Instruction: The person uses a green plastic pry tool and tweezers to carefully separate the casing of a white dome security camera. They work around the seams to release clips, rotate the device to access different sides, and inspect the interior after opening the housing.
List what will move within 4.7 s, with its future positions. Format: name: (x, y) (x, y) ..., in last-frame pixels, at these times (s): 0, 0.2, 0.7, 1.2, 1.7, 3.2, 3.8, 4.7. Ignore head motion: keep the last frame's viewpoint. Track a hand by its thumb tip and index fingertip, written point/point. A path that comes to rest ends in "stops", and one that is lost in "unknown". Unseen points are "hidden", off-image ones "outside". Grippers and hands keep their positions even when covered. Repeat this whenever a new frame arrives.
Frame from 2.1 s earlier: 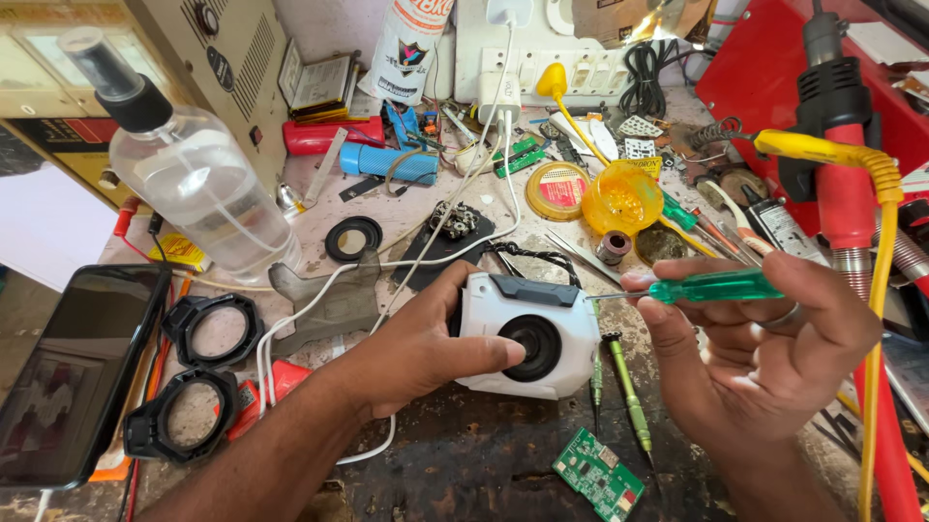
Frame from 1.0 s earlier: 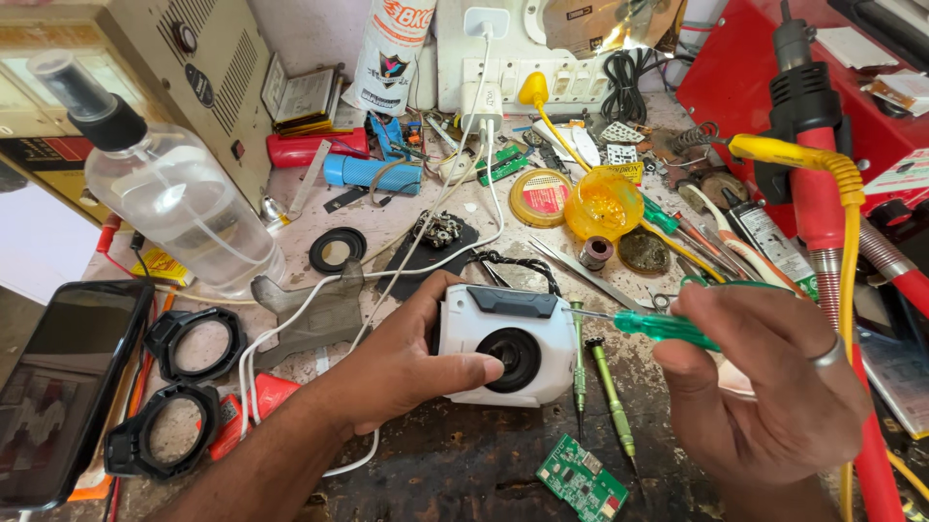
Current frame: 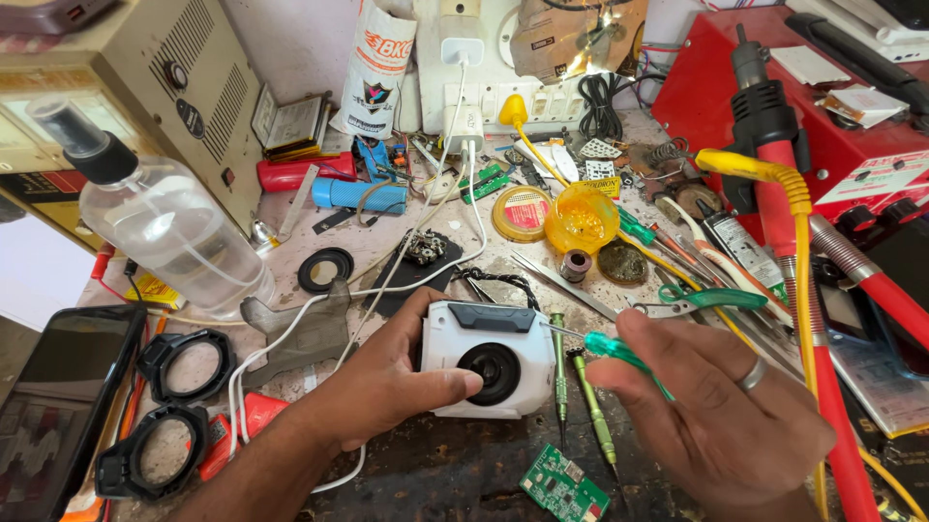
green-handled screwdriver: (610, 347) (607, 349) (592, 351) (602, 335) (604, 278) (580, 272) (578, 265) (586, 258)
left hand: (473, 384)/(472, 319) (473, 382)/(472, 319) (474, 381)/(474, 313) (475, 375)/(471, 311) (468, 349)/(468, 299) (473, 346)/(477, 300) (471, 345)/(469, 300) (466, 344)/(467, 297)
right hand: (595, 361)/(637, 306) (612, 364)/(633, 307) (641, 355)/(634, 328) (592, 352)/(619, 293) (574, 290)/(597, 206) (560, 277)/(568, 207) (562, 285)/(576, 221) (558, 283)/(601, 207)

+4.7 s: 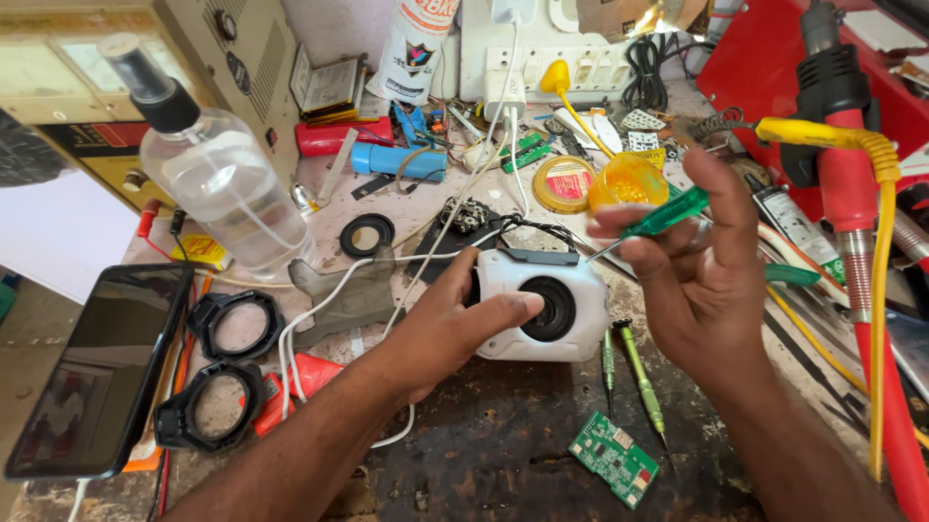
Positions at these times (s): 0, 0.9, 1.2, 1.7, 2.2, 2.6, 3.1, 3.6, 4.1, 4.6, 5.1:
white speaker-like device casing: (541, 304) (548, 307) (548, 301) (517, 271) (517, 268) (511, 265) (514, 262) (503, 252) (506, 258) (498, 265) (491, 266)
green-handled screwdriver: (665, 216) (657, 213) (653, 203) (680, 294) (550, 344) (523, 344) (513, 339) (517, 312) (525, 317) (533, 309) (524, 304)
left hand: (531, 302)/(523, 259) (539, 307)/(525, 263) (540, 306)/(526, 260) (508, 288)/(487, 238) (504, 281)/(487, 244) (499, 274)/(484, 243) (509, 268)/(485, 241) (493, 256)/(481, 239) (495, 257)/(483, 230) (498, 260)/(489, 225) (498, 256)/(491, 229)
right hand: (629, 243)/(689, 159) (623, 239)/(681, 168) (610, 230)/(673, 169) (646, 296)/(758, 247) (554, 358)/(572, 328) (537, 365)/(545, 330) (504, 360)/(512, 312) (503, 333)/(505, 261) (520, 321)/(508, 253) (531, 324)/(528, 239) (522, 323)/(525, 238)

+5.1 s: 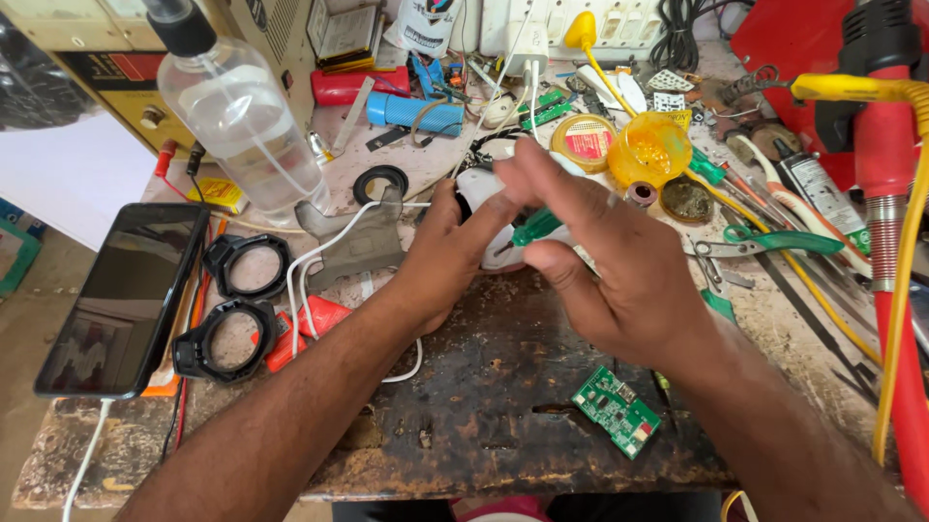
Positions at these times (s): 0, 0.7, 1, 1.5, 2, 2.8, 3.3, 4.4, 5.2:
white speaker-like device casing: (501, 210) (510, 205) (512, 204) (503, 226) (499, 229) (510, 227) (509, 231) (492, 205) (373, 146)
green-handled screwdriver: (534, 228) (527, 243) (534, 246) (533, 268) (531, 262) (524, 264) (537, 238) (539, 268) (586, 223)
left hand: (509, 197)/(503, 175) (509, 197)/(502, 175) (509, 198)/(496, 180) (511, 206)/(512, 187) (512, 211)/(506, 188) (504, 205)/(497, 197) (497, 200)/(505, 193) (476, 194)/(473, 178) (277, 101)/(352, 93)
right hand: (532, 251)/(538, 156) (513, 255)/(510, 178) (514, 261)/(506, 189) (533, 275)/(522, 204) (512, 281)/(512, 204) (520, 251)/(504, 205) (525, 262)/(533, 180) (508, 282)/(545, 231) (550, 259)/(591, 215)

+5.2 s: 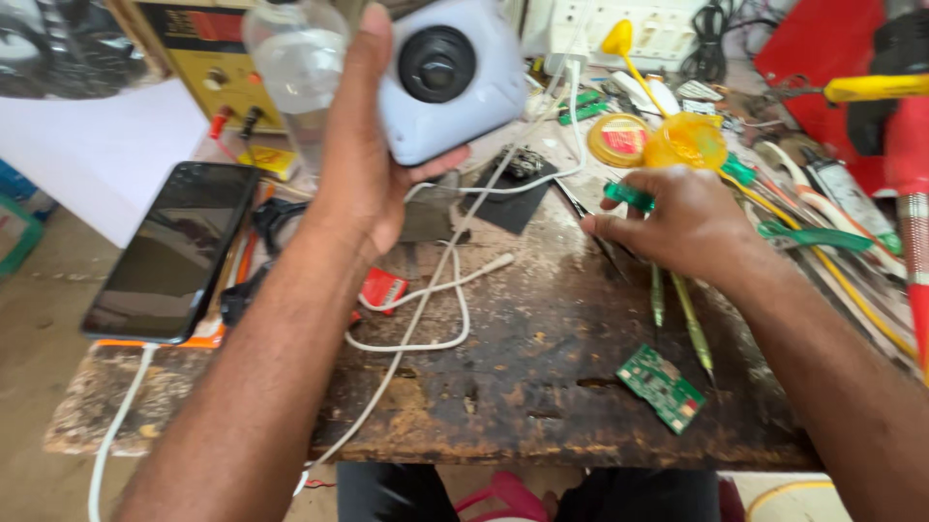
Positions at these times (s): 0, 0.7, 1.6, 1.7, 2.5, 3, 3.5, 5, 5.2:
white speaker-like device casing: (447, 80) (462, 87) (423, 61) (420, 62) (440, 58) (431, 61) (425, 57) (501, 119) (538, 170)
green-handled screwdriver: (629, 196) (527, 195) (492, 208) (450, 233) (488, 162) (437, 220) (433, 215) (620, 219) (622, 109)
flat grey plastic cover: (428, 215) (428, 215) (428, 215) (428, 215) (417, 198) (411, 190) hidden hidden hidden
looped white charging cable: (414, 297) (414, 297) (414, 297) (414, 297) (404, 275) (402, 283) (345, 208) stops
left hand: (370, 12)/(426, 30) (391, 26)/(447, 51) outside/(392, 3) outside/(395, 5) (308, 2)/(399, 1) (311, 10)/(412, 14) (310, 2)/(411, 5) (501, 152)/(459, 73) (544, 207)/(505, 94)
right hand: (592, 230)/(631, 191) (518, 210)/(512, 196) (456, 236)/(459, 215) (444, 258)/(444, 230) (478, 184)/(470, 153) (449, 230)/(422, 210) (440, 223)/(412, 203) (605, 225)/(553, 195) (556, 122)/(556, 100)

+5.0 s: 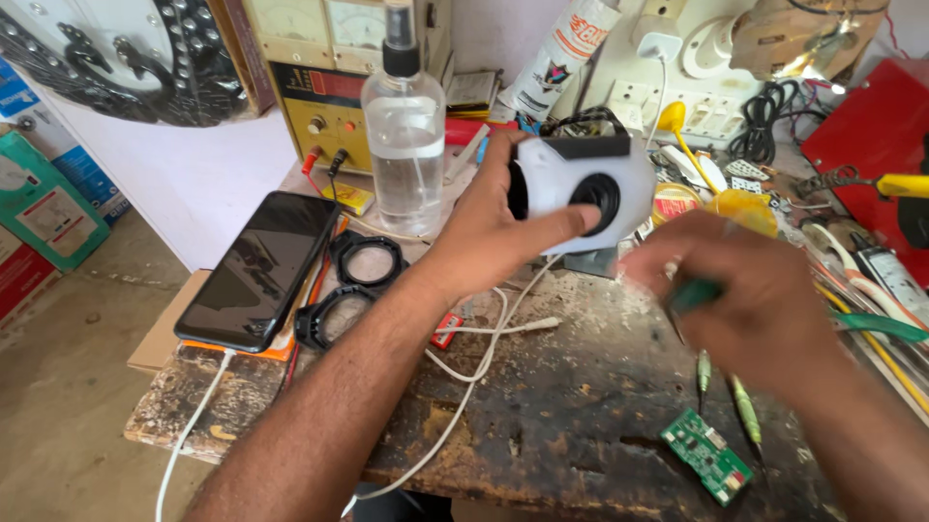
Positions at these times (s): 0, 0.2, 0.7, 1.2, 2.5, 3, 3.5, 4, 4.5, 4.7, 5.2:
white speaker-like device casing: (584, 191) (612, 239) (631, 289) (631, 291) (611, 288) (617, 292) (621, 285) (636, 285) (648, 307) stops
green-handled screwdriver: (691, 293) (699, 197) (652, 219) (809, 153) (663, 275) (670, 272) (668, 224) (697, 227) (707, 211) (706, 208) (712, 199)
left hand: (585, 221)/(547, 148) (616, 273)/(587, 170) (627, 303)/(608, 219) (621, 313)/(610, 234) (621, 315)/(607, 237) (618, 311)/(606, 238) (620, 293)/(597, 229) (637, 284)/(606, 247) (645, 300)/(613, 259) (646, 302)/(608, 255) (647, 297)/(616, 263)
right hand: (674, 296)/(631, 264) (636, 201)/(638, 182) (612, 242)/(613, 231) (748, 181)/(755, 147) (628, 287)/(684, 256) (645, 283)/(690, 225) (649, 242)/(683, 150) (675, 237)/(743, 119) (703, 233)/(731, 137) (695, 224)/(706, 138) (695, 212)/(714, 120)

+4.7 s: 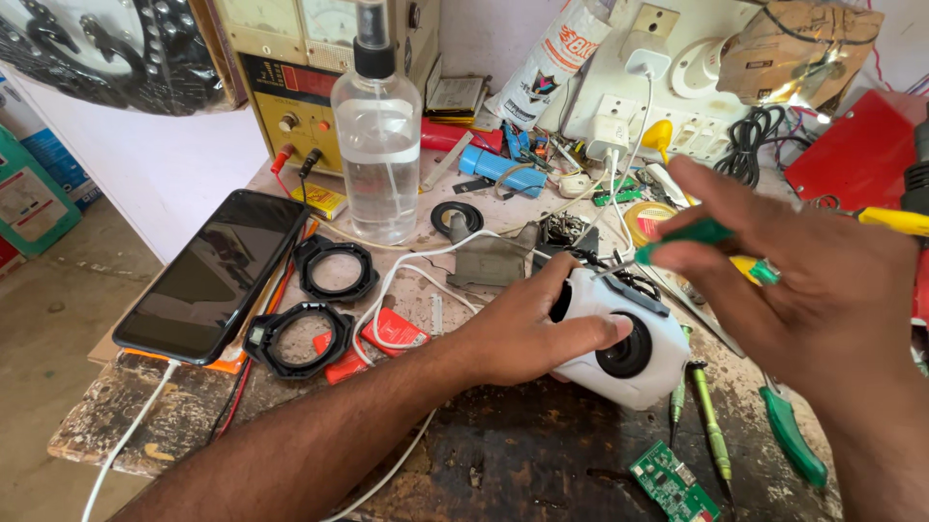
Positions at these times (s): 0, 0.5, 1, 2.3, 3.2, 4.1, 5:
white speaker-like device casing: (621, 338) (625, 336) (624, 335) (597, 310) (617, 320) (604, 318) (568, 335)
green-handled screwdriver: (682, 239) (688, 230) (686, 232) hidden (658, 253) (681, 243) (639, 269)
left hand: (618, 331)/(584, 276) (619, 325)/(592, 285) (622, 324)/(601, 281) (601, 360)/(596, 278) (614, 330)/(591, 279) (606, 314)/(574, 276) (582, 343)/(567, 240)
right hand: (670, 254)/(685, 165) (670, 242)/(693, 147) (661, 252)/(678, 147) (671, 388)/(607, 326) (625, 267)/(671, 168) (646, 255)/(738, 140) (629, 277)/(666, 186)

